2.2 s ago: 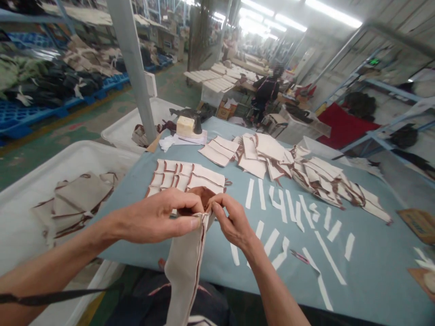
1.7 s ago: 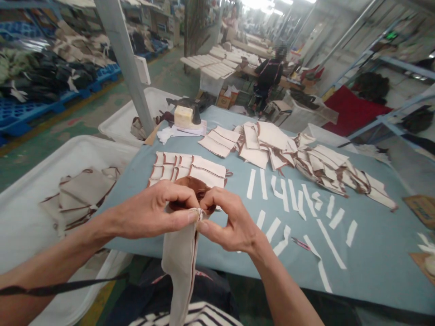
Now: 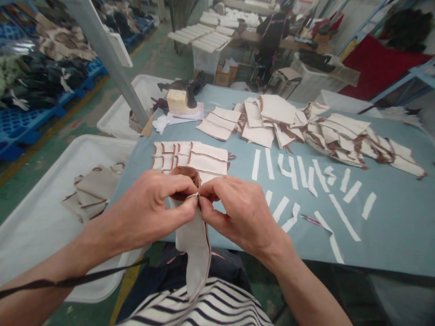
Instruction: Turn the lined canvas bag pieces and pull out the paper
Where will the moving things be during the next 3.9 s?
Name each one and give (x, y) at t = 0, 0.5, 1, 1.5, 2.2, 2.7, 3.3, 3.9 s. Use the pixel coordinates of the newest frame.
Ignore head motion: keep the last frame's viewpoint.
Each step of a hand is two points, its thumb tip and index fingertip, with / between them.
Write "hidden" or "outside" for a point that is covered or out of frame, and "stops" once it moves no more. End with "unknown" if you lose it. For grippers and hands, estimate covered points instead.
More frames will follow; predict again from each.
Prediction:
cream canvas bag piece with brown lining: (194, 234) (195, 233) (201, 241) (207, 249) (204, 256) (210, 251) (207, 244) (191, 221)
left hand: (195, 197)/(193, 212) (195, 201)/(190, 213) (197, 213)/(199, 223) (188, 216)/(193, 222) unknown
right hand: (203, 197)/(202, 205) (194, 200)/(203, 198) (201, 219)/(196, 206) (202, 220)/(212, 225) (206, 227)/(205, 228) (220, 225)/(216, 231) (217, 217)/(212, 222) (195, 186)/(209, 196)

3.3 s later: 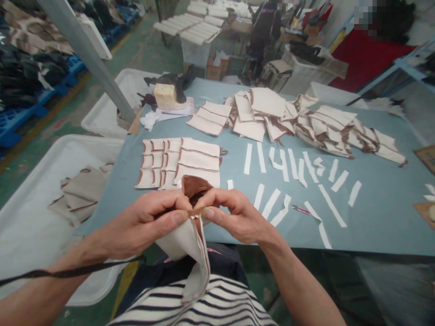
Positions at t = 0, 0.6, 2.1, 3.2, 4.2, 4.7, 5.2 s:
cream canvas bag piece with brown lining: (189, 240) (173, 219) (127, 243) (144, 226) (181, 228) (189, 194) (191, 191)
white paper strip: (218, 216) (218, 216) (218, 216) (218, 216) (218, 216) (234, 202) (231, 185)
left hand: (186, 212)/(183, 228) (171, 182)/(151, 191) (122, 211)/(128, 219) (137, 193)/(135, 206) (169, 191)/(167, 197) (177, 178)/(175, 186) (190, 180)/(187, 193)
right hand: (198, 213)/(195, 218) (177, 182)/(192, 192) (132, 193)/(154, 203) (146, 194)/(153, 204) (172, 197)/(176, 193) (233, 184)/(237, 184) (227, 174)/(228, 180)

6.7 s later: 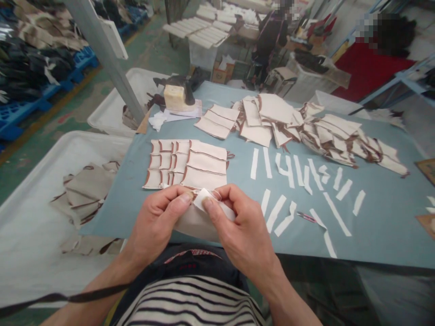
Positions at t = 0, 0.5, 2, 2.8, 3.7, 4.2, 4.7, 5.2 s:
cream canvas bag piece with brown lining: (197, 222) (192, 227) (195, 220) (192, 221) (202, 230) (210, 240) (212, 255) (218, 261)
white paper strip: (207, 202) (205, 206) (209, 208) (215, 247) (207, 265) (213, 271) (211, 284) (219, 289)
left hand: (190, 195)/(193, 212) (189, 199)/(193, 215) (199, 200)/(196, 205) (199, 213)/(199, 223) (196, 220)/(198, 229) (201, 226)/(200, 238) (196, 226)/(211, 233) (201, 238)/(215, 234)
right hand: (206, 202)/(212, 212) (201, 203)/(207, 212) (201, 203)/(208, 213) (220, 224)/(225, 198) (210, 217)/(210, 222) (219, 229)/(217, 233) (212, 234)/(218, 241) (222, 243)/(226, 246)

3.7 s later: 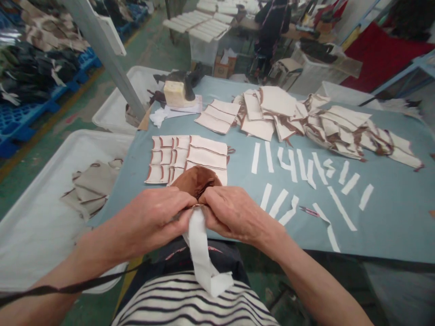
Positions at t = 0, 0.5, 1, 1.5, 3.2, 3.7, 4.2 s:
cream canvas bag piece with brown lining: (194, 217) (199, 223) (198, 231) (200, 235) (165, 227) (113, 198) (85, 182)
white paper strip: (200, 252) (206, 258) (202, 269) (211, 275) (143, 253) hidden hidden
left hand: (189, 208)/(192, 217) (193, 214)/(193, 225) (187, 213)/(201, 219) (192, 224)/(206, 220) (150, 207)/(125, 220) unknown
right hand: (204, 207)/(204, 212) (212, 217)/(210, 221) (202, 221)/(208, 227) (212, 228)/(216, 232) (146, 202)/(152, 210) (208, 193)/(208, 201) (203, 196)/(202, 202)

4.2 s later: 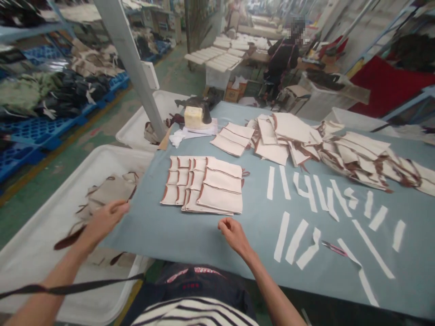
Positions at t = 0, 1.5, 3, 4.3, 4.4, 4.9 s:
cream canvas bag piece with brown lining: (222, 186) (233, 212) (244, 286) (251, 297) (261, 292) (259, 236)
left hand: (145, 200)/(141, 202) (198, 195)/(196, 190) (245, 265)/(233, 270) (258, 238)/(243, 254) (275, 231)/(260, 247) (264, 200)/(249, 214)
right hand: (221, 223)/(219, 229) (250, 216)/(241, 224) (242, 257)/(248, 267) (254, 258)/(262, 280) (266, 250)/(275, 275) (255, 210)/(263, 222)

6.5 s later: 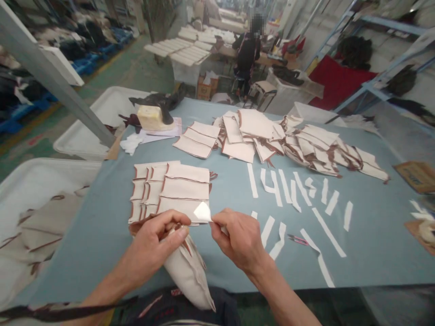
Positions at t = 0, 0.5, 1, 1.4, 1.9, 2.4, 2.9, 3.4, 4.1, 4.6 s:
cream canvas bag piece with brown lining: (182, 261) outside outside outside outside outside outside outside outside hidden
white paper strip: (202, 213) (181, 300) outside outside outside (162, 307) (159, 311) outside outside outside
left hand: (187, 228)/(186, 230) (171, 323)/outside outside outside outside outside outside outside outside outside
right hand: (214, 220)/(209, 226) outside/(185, 294) outside outside outside (151, 321)/outside (148, 319)/(164, 325) (162, 314)/outside outside outside

